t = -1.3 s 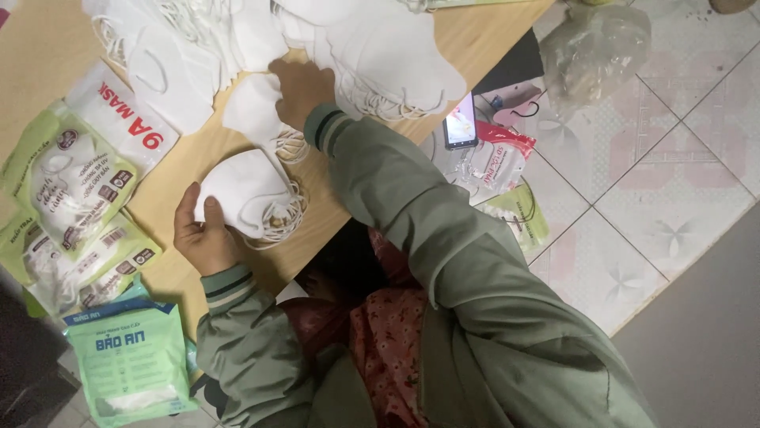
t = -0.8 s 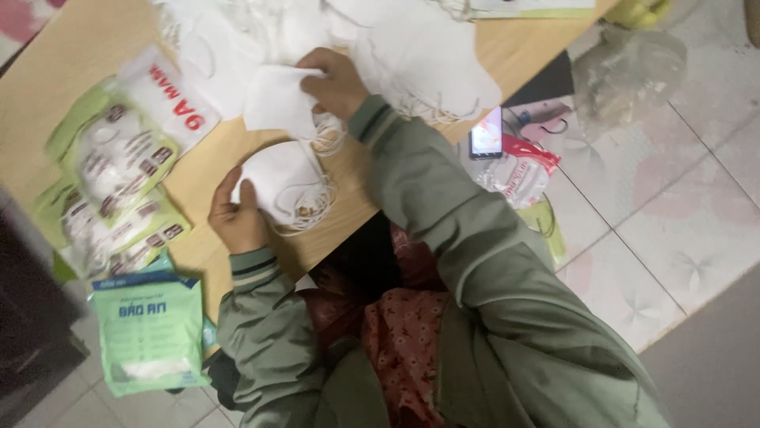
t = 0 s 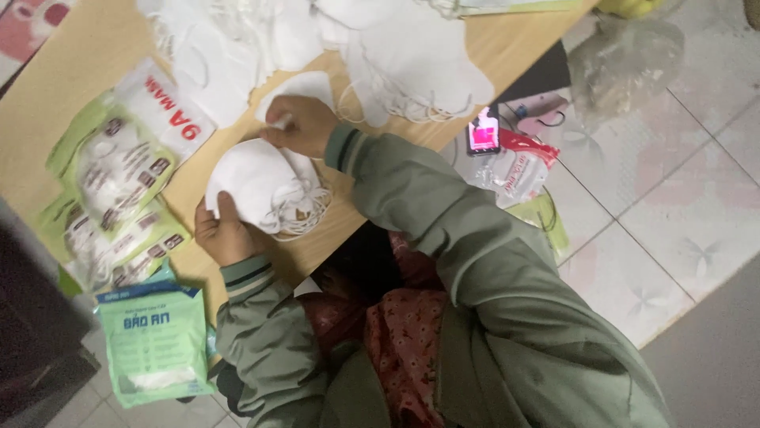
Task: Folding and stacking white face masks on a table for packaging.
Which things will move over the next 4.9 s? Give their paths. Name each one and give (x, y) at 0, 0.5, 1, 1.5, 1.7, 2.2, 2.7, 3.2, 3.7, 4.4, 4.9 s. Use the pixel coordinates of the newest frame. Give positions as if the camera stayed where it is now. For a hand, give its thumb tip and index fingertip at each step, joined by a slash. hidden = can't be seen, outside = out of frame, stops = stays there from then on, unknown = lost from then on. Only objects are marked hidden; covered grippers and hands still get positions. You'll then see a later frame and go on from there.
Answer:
white folded face mask: (302, 89) (302, 89) (289, 107) (250, 108) (250, 167) (262, 187) (262, 187) (262, 187) (262, 187) hidden hidden
white folded face mask: hidden hidden hidden hidden (280, 112) (280, 112) (280, 112) (280, 112) (268, 103) (221, 195) (226, 199)
left hand: (223, 193)/(216, 187) (238, 193)/(220, 183) (238, 195)/(230, 185) (238, 193)/(231, 184) (215, 191)/(230, 189) (229, 192)/(234, 193) (235, 195)/(237, 193) (235, 196)/(237, 193) (231, 198)/(235, 196) (227, 193)/(232, 183) (202, 202)/(207, 190)
right hand: (266, 128)/(268, 115) (308, 107)/(308, 61) (297, 87)/(288, 73) (281, 70)/(282, 71) (268, 115)/(266, 107) (284, 104)/(281, 76) (301, 107)/(303, 74) (301, 108)/(307, 85) (289, 77)/(289, 64) (247, 158)/(252, 136) (287, 103)/(287, 77)

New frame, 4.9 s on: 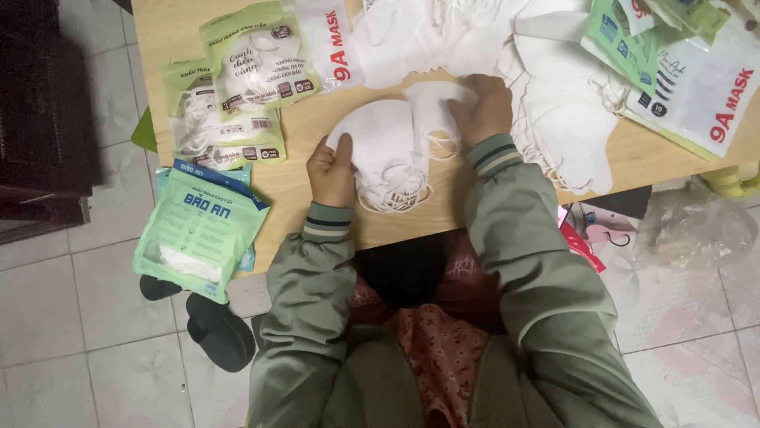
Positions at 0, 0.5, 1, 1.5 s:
white folded face mask: (435, 105) (437, 97) (453, 94) (444, 85)
right hand: (449, 100)/(461, 80) (463, 97)/(468, 88) (483, 99)/(487, 77) (472, 77)/(467, 78)

